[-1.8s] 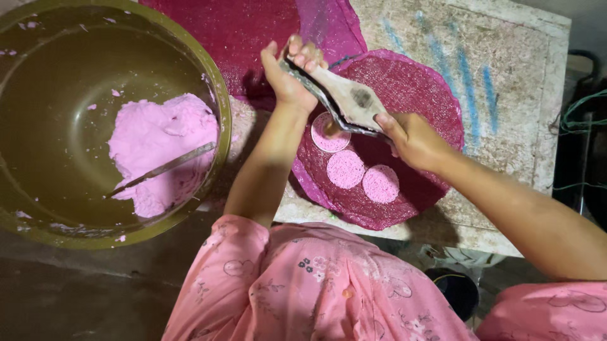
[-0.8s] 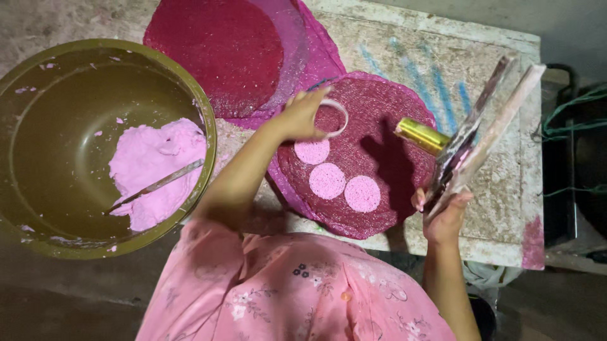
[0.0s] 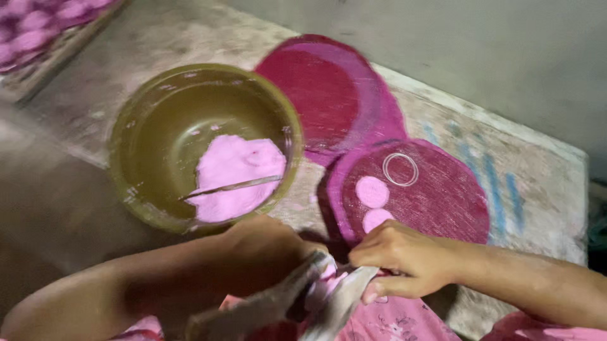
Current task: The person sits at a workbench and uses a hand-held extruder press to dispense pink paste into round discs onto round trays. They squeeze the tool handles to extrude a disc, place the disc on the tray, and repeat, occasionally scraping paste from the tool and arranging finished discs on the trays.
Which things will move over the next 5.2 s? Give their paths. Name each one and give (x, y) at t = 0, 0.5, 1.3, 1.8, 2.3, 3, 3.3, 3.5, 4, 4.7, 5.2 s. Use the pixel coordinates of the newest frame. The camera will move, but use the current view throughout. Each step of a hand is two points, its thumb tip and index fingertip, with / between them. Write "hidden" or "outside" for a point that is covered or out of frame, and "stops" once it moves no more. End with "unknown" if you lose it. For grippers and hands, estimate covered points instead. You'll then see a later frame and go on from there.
hand-held extruder press with brass barrel: (322, 289) (124, 176) (111, 133) (145, 120) (137, 101) (160, 104) (144, 111) (106, 95) (91, 77) (108, 83) (116, 95)
thin metal spatula: (232, 187) (253, 163) (291, 118) (268, 119) (240, 107) (237, 127) (214, 137) (213, 127) (211, 103) (210, 114) (206, 124)
left hand: (291, 278)/(305, 257) (88, 206)/(138, 195) (113, 166)/(117, 160) (146, 151)/(154, 147) (148, 127)/(163, 125) (152, 117)/(139, 85) (152, 125)/(148, 96) (121, 102)/(102, 86) (115, 89)/(91, 72) (126, 98)/(91, 67) (113, 100)/(73, 69)
right hand: (368, 308)/(376, 278) (209, 99)/(193, 87) (264, 103)/(256, 105) (236, 101)/(221, 91) (210, 96)/(203, 78) (212, 100)/(213, 103) (181, 109)/(154, 94) (162, 83)/(116, 51) (201, 107)/(177, 83) (206, 124)/(196, 120) (188, 107)/(175, 105)

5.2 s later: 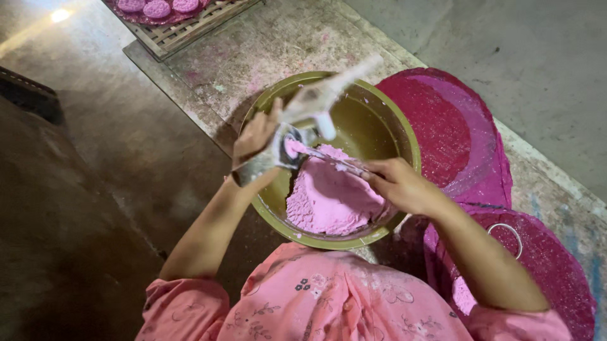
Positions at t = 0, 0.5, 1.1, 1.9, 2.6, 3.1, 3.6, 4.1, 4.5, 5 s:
hand-held extruder press with brass barrel: (294, 134) (215, 103) (411, 249) outside outside outside (570, 312) (541, 290) (540, 277) (543, 284)
thin metal spatula: (332, 160) (310, 183) (317, 194) (326, 209) stops
round magenta mesh tray: (514, 273) (514, 273) (514, 273) (514, 273) (517, 293) (504, 283) (506, 289) stops
left hand: (289, 137)/(272, 103) (235, 127)/(231, 118) (396, 256)/(397, 236) (546, 252)/(541, 219) (471, 301)/(486, 261) (490, 306)/(508, 257) (536, 222)/(553, 232) (496, 212)/(504, 222) (507, 198)/(513, 210) (500, 208)/(509, 219)
right hand: (362, 176)/(348, 167) (341, 199)/(333, 169) (470, 287)/(508, 260) outside outside outside outside (575, 323)/outside (564, 309)/(547, 321) (569, 314)/(553, 332)

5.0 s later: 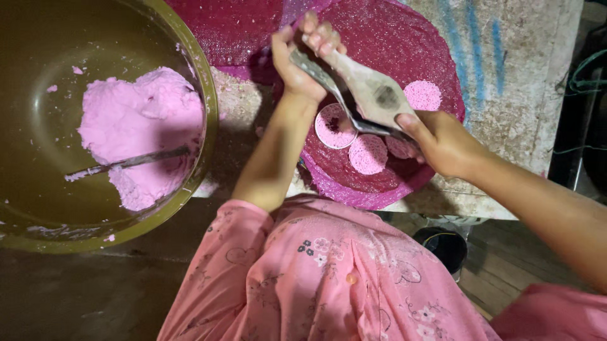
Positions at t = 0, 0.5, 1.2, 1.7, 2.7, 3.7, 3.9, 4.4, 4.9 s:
hand-held extruder press with brass barrel: (370, 97) (364, 90) (493, 111) (388, 87) (338, 51) (235, 235) (208, 327) (11, 261) outside
white ring mold: (336, 126) (336, 126) (337, 105) (316, 80) stops
left hand: (288, 25)/(304, 35) (270, 7)/(301, 14) (336, 133)/(326, 60) outside outside (284, 291)/(296, 209) outside/(228, 278) outside/(1, 285) outside
right hand: (400, 118)/(401, 139) (393, 114)/(385, 120) (531, 164)/(453, 160) (440, 106)/(405, 140) (368, 65)/(373, 65) (331, 278)/(333, 169) outside/(244, 274) (68, 148)/(27, 140) (29, 133)/outside

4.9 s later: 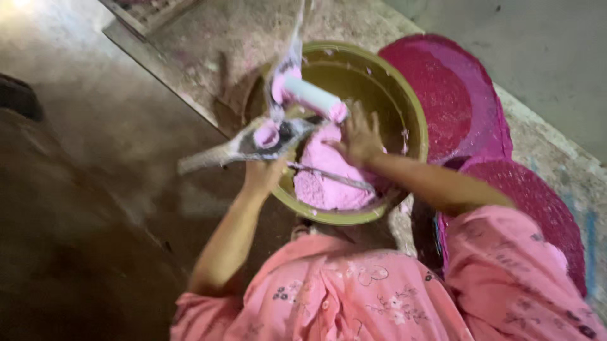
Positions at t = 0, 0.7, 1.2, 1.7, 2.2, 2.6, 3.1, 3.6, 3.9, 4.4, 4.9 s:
hand-held extruder press with brass barrel: (273, 121) (273, 128) (276, 130) (276, 129) (274, 126) (278, 122) (341, 136) (331, 124) (292, 102) (308, 126) (302, 113)
thin metal spatula: (330, 176) (330, 176) (330, 176) (327, 155) (330, 168) (370, 196) (353, 153) (346, 138) (384, 115) (373, 129) (359, 126)
left hand: (287, 144)/(284, 127) (289, 149)/(276, 127) (294, 146)/(282, 127) (298, 142)/(285, 122) (297, 137)/(285, 119) (299, 133)/(284, 115) (354, 155)/(352, 120) (328, 151)/(327, 107) (311, 122)/(303, 116) (317, 148)/(312, 120) (314, 131)/(305, 111)
right hand: (320, 137)/(339, 100) (342, 144)/(351, 104) (309, 156)/(306, 126) (339, 159)/(344, 155) (357, 176)/(345, 163) (398, 198)/(380, 191) (393, 163)/(390, 154) (380, 158)/(367, 140) (454, 145)/(433, 128) (430, 150)/(407, 127) (403, 148)/(386, 129)

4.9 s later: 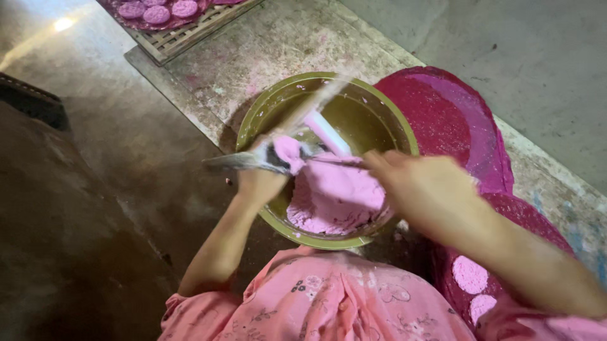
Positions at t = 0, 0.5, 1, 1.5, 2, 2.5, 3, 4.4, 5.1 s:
hand-held extruder press with brass barrel: (292, 144) (280, 126) (242, 103) (334, 184) (325, 218) (462, 286) (525, 246) outside outside
white ring mold: (464, 233) (464, 233) (464, 233) (464, 233) (464, 233) (464, 233) (464, 233) (464, 233) (476, 290)
thin metal spatula: (337, 161) (320, 145) (310, 186) (329, 208) stops
round magenta mesh tray: (507, 265) (507, 265) (507, 265) (507, 265) (507, 265) (507, 265) (507, 265) (488, 283) (493, 284)
left hand: (303, 160)/(295, 143) (290, 140)/(279, 115) (256, 128)/(250, 117) (330, 204)/(326, 181) (341, 233)/(344, 193) (428, 191)/(492, 192) (488, 168)/(509, 170) (424, 251)/(422, 233) (444, 306)/(471, 248)
right hand: (377, 182)/(363, 163) (349, 177)/(337, 158) (337, 203)/(323, 180) (396, 155)/(395, 102) (350, 248)/(370, 201) (507, 321)/(451, 314) (569, 283)/(516, 280) outside/(547, 333) outside

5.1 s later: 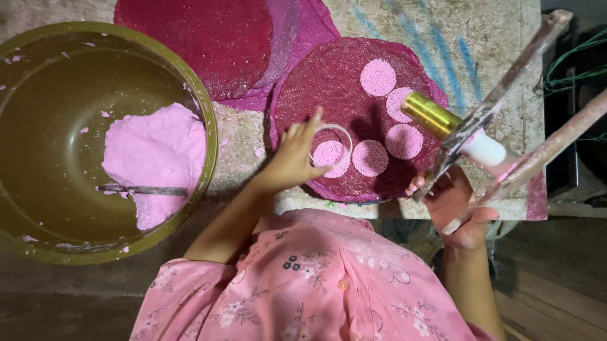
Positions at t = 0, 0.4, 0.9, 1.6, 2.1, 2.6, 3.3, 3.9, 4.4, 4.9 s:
hand-held extruder press with brass barrel: (479, 144) (444, 124) (350, 106) (333, 84) (332, 92) (328, 79) (464, 101) (515, 152) (416, 122) (388, 96)
white ring mold: (330, 146) (309, 123) (306, 118) (306, 118) (306, 118) (306, 118) (314, 119) (373, 114) (380, 117) (380, 117)
left hand: (331, 171)/(316, 105) (319, 139)/(291, 78) (244, 36)/(278, 34) (244, 34)/(262, 45) (245, 40)/(263, 48) (241, 24)/(262, 33) (315, 146)/(307, 81) (367, 137)/(373, 84) (340, 34)/(393, 39) (305, 42)/(330, 59)
right hand: (497, 217)/(437, 168) (478, 187)/(418, 147) (396, 104)/(379, 135) (362, 94)/(374, 107) (364, 100)/(376, 135) (361, 92)/(363, 106) (493, 148)/(441, 137) (533, 202)/(475, 173) (450, 135)/(429, 159) (418, 103)/(424, 135)

